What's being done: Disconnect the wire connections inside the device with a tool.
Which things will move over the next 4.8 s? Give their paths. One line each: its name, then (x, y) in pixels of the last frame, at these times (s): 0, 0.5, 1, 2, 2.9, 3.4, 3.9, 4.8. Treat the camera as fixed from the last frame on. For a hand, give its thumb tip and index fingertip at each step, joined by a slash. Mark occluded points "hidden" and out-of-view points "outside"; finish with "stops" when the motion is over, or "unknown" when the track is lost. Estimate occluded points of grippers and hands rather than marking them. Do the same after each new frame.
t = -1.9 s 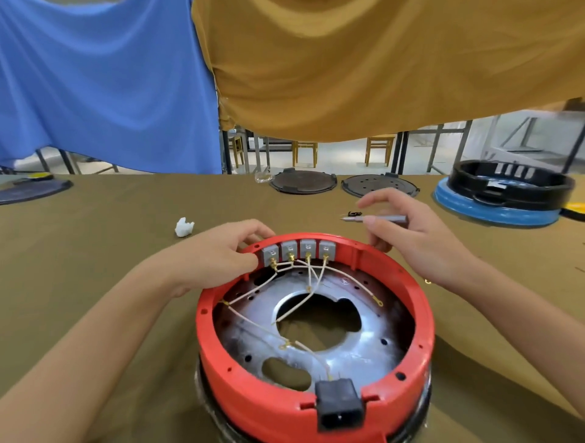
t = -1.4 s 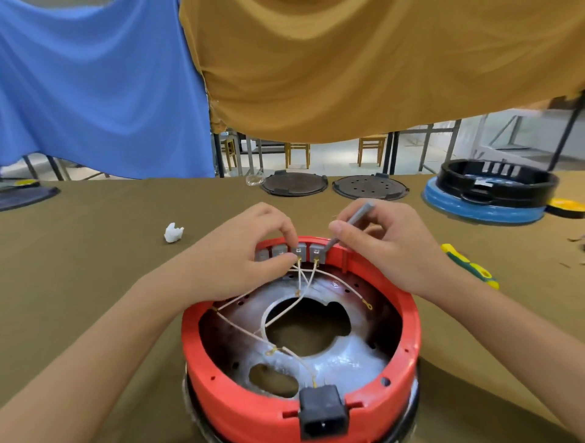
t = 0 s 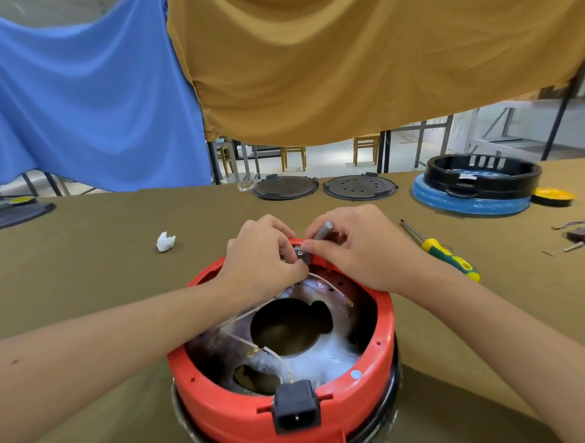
slim grey precision screwdriver: (318, 237) (319, 227) (319, 227) (321, 225) (320, 225) (321, 225) (324, 227) (324, 202)
long white wire with brass terminals: (270, 303) (265, 305) (265, 306) (264, 306) (262, 304) (261, 306) (262, 307) (280, 249)
left hand: (307, 264)/(301, 273) (305, 266)/(300, 273) (306, 267)/(299, 274) (305, 265)/(299, 273) (304, 266)/(298, 272) (304, 268)/(297, 274) (302, 271)/(296, 276) (285, 210)/(284, 217)
right hand: (303, 241)/(304, 251) (305, 222)/(310, 235) (304, 222)/(306, 234) (307, 217)/(312, 231) (306, 215)/(311, 232) (307, 218)/(309, 232) (310, 217)/(313, 239) (302, 217)/(305, 211)

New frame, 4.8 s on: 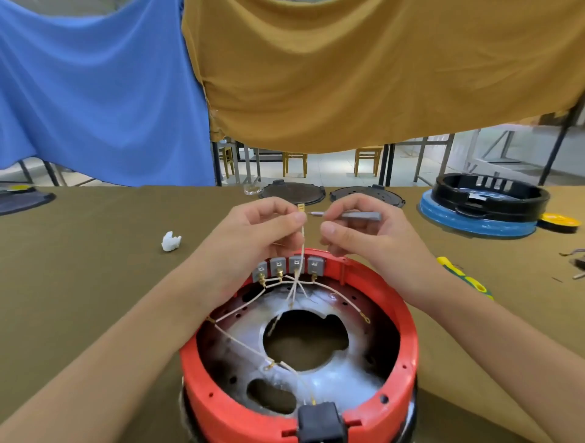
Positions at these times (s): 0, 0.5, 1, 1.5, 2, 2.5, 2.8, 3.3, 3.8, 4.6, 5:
round red appliance housing with metal plate: (300, 345) (300, 345) (294, 347) (301, 348) (303, 362) (300, 363) stops
slim grey precision screwdriver: (347, 215) (357, 213) (410, 243) (362, 216) (351, 244) (345, 249) stops
long white wire with brass terminals: (301, 260) (335, 253) (402, 276) (432, 273) stops
short white wire with brass terminals: (294, 289) (294, 289) (294, 289) (294, 289) (294, 289) (308, 315) hidden hidden hidden hidden hidden
left hand: (307, 220)/(306, 228) (306, 228)/(309, 229) (272, 259)/(285, 253) (262, 264)/(280, 253) (300, 275)/(300, 272) (320, 281)/(311, 289) (319, 283)/(313, 293) (319, 284)/(312, 294) (320, 285)/(311, 293) (320, 287)/(308, 291) (319, 286)/(308, 289)
right hand: (325, 229)/(326, 223) (328, 233)/(333, 218) (396, 267)/(398, 255) (354, 205)/(336, 217) (334, 228)/(343, 248) (324, 245)/(335, 257) (324, 243)/(338, 256) (328, 232)/(338, 249) (326, 236)/(337, 250) (329, 231)/(340, 249) (331, 229)/(341, 248)

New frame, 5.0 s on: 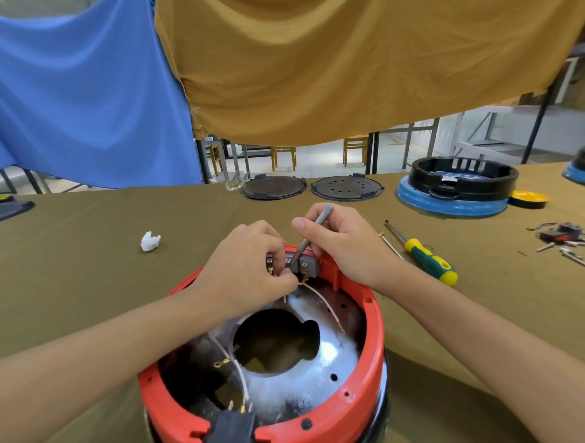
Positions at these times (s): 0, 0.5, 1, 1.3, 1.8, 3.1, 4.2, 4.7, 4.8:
round red appliance housing with metal plate: (262, 348) (262, 348) (259, 345) (261, 344) (261, 344) (274, 342) (282, 349) stops
slim grey precision screwdriver: (312, 234) (313, 235) (320, 229) (324, 204) (329, 195) (354, 198) (310, 235) stops
short white wire with brass terminals: hidden hidden (287, 271) (257, 258) (288, 220) (358, 261) hidden hidden hidden
pair of short white wires with brass terminals: (278, 292) (278, 292) (278, 292) (278, 292) (278, 292) (278, 292) (290, 289) stops
left hand: (288, 274)/(277, 277) (289, 275)/(279, 279) (287, 270)/(284, 276) (284, 245)/(284, 248) (277, 235)/(281, 231) (241, 264)/(265, 247) (285, 278)/(282, 280) stops
right hand: (295, 218)/(308, 236) (297, 215)/(307, 236) (309, 204)/(315, 231) (313, 195)/(307, 212) (310, 208)/(315, 197) (349, 190)/(338, 199) (294, 217)/(307, 243) (286, 228)/(294, 248) (288, 225)/(296, 246)

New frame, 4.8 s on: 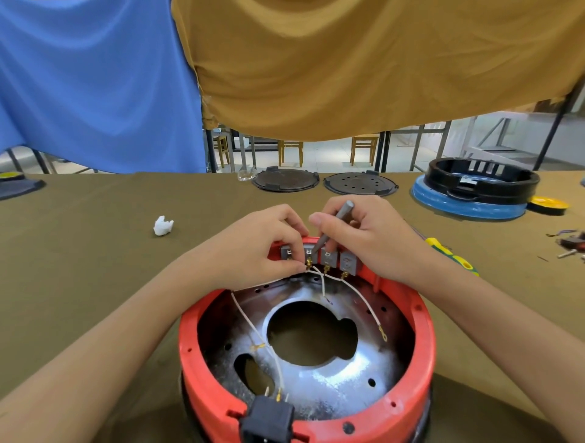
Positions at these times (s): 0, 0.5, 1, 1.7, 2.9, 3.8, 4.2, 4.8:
pair of short white wires with brass terminals: (323, 280) (322, 280) (322, 280) (321, 280) (319, 282) (310, 285) (311, 284) (316, 283)
right hand: (314, 214)/(320, 236) (319, 204)/(324, 232) (318, 205)/(324, 231) (317, 206)/(324, 232) (321, 198)/(322, 231) stops

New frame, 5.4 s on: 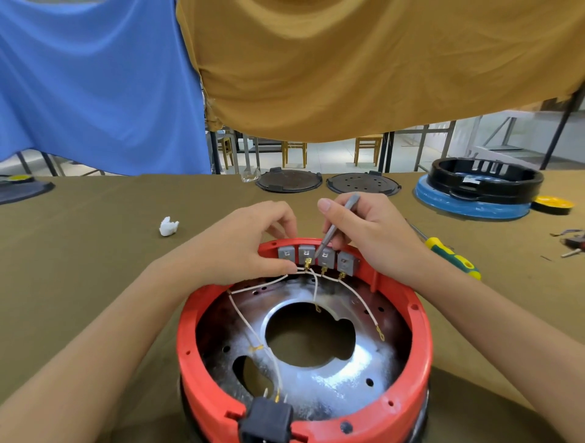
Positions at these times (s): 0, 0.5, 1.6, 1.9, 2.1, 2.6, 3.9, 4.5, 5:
round red appliance housing with metal plate: (305, 340) (302, 344) (288, 351) (288, 351) (289, 350) (289, 355) (287, 355) (286, 346) (286, 346)
slim grey precision screwdriver: (335, 227) (331, 221) (327, 231) (327, 231) (328, 229) (328, 232) (334, 226) (338, 216) (335, 210)
pair of short white wires with brass terminals: (315, 284) (318, 289) (320, 295) (323, 294) (322, 293) (325, 292) (333, 301) (328, 279) (306, 226)
left hand: (299, 268)/(297, 238) (271, 258)/(288, 244) (297, 276)/(297, 277) (296, 275)/(299, 275) (299, 274)/(299, 275) (307, 264)/(280, 267) (322, 292)/(319, 282) (307, 279)/(307, 277) (305, 236)/(300, 236)
right hand: (321, 200)/(325, 230) (317, 200)/(319, 227) (305, 223)/(316, 240) (303, 225)/(316, 241) (305, 221)/(316, 238) (306, 222)/(314, 238) (309, 219)/(319, 238) (328, 198)/(318, 222) (312, 227)/(316, 219)

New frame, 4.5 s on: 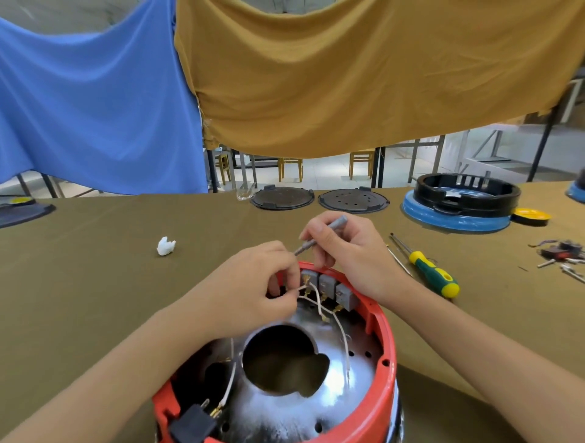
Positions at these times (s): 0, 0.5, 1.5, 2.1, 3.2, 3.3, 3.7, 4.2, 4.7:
round red appliance housing with metal plate: (274, 361) (274, 361) (274, 361) (270, 358) (295, 342) (299, 341) (301, 339) (305, 348) (305, 349)
slim grey precision screwdriver: (321, 236) (318, 230) (317, 234) (387, 224) (327, 226) (321, 228) (321, 238) (320, 243) (315, 249)
pair of short white wires with brass terminals: (314, 294) (293, 245) (300, 259) (396, 258) hidden hidden hidden hidden hidden
left hand: (294, 295)/(294, 293) (292, 255)/(287, 255) (286, 270)/(292, 259) (270, 264)/(283, 262) (253, 271)/(272, 267) (252, 270)/(272, 263) (258, 273)/(270, 257) (259, 271)/(270, 261) (282, 293)/(283, 294)
right hand: (311, 221)/(304, 241) (298, 246)/(302, 239) (301, 249)/(305, 238) (369, 236)/(371, 226) (328, 206)/(310, 227) (321, 216)/(304, 227) (314, 228)/(312, 240) (307, 235)/(309, 247) (296, 252)/(300, 259)

